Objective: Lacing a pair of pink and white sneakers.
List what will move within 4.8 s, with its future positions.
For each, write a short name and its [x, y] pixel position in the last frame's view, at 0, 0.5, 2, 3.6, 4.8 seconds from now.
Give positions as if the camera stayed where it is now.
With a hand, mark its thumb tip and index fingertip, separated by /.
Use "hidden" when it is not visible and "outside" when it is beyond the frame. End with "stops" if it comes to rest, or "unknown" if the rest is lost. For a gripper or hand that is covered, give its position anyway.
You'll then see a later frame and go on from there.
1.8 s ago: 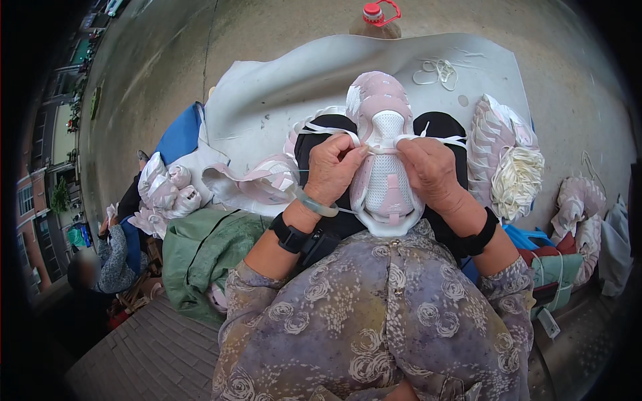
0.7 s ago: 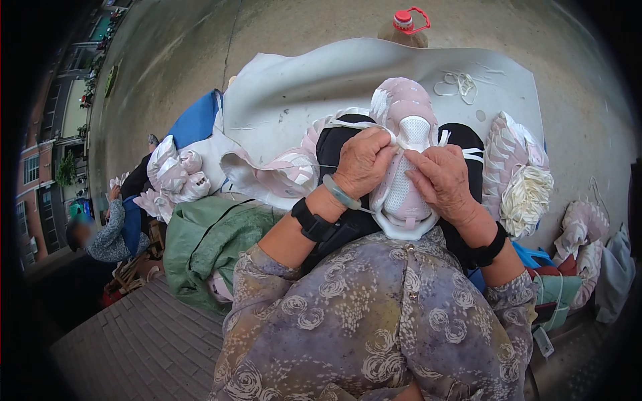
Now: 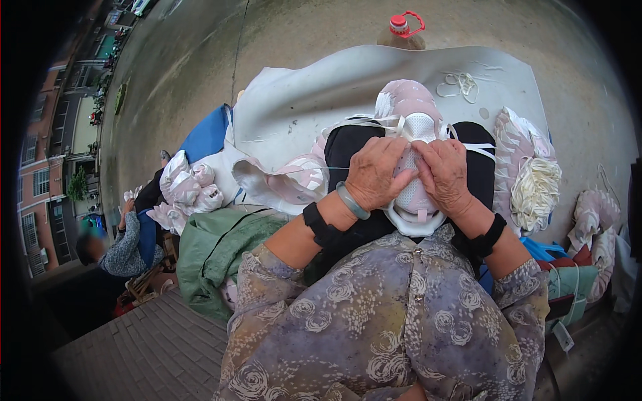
white shoelace: [407, 138] [403, 141] [424, 152] [413, 158] [417, 160]
left hand: [410, 172]/[407, 142] [395, 160]/[388, 149] [393, 161]/[396, 148] [385, 139]/[389, 147] [392, 168]/[389, 157]
right hand: [422, 163]/[417, 144] [410, 162]/[409, 144] [513, 237]/[516, 244] [434, 185]/[440, 175] [496, 240]/[499, 237]

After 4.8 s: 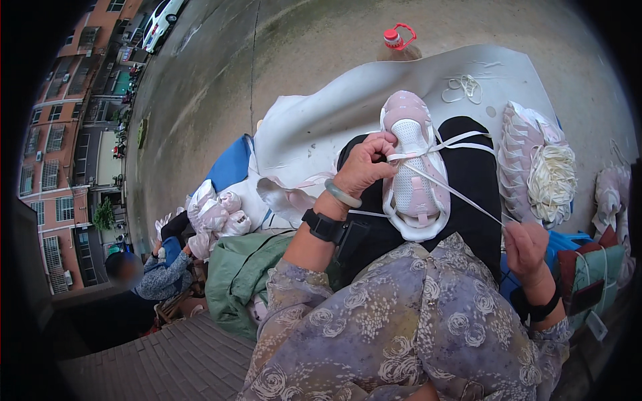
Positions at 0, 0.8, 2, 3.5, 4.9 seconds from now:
white shoelace: [417, 160] [411, 161] [432, 156] [410, 173] [418, 172]
left hand: [397, 172]/[393, 162] [392, 171]/[394, 162] [407, 178]/[403, 175] [316, 233]/[315, 242] [164, 229]/[172, 222]
right hand: [508, 229]/[509, 224] [415, 189]/[422, 148] [439, 173]/[441, 141] [450, 177]/[450, 170] unknown

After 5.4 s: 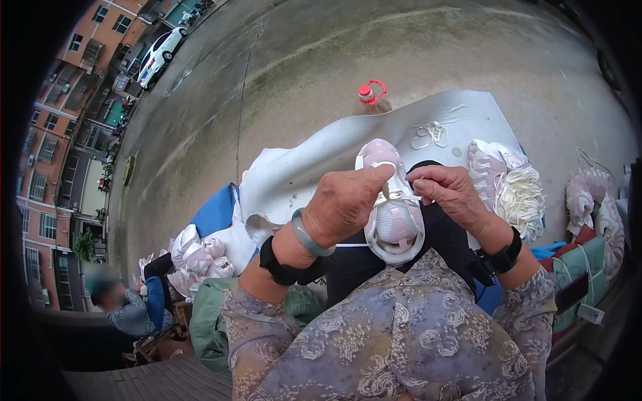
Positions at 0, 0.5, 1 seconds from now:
left hand: [381, 183]/[395, 171] [389, 160]/[386, 183] [393, 197]/[380, 208]
right hand: [416, 184]/[408, 179] [392, 185]/[383, 192] [411, 166]/[397, 165]

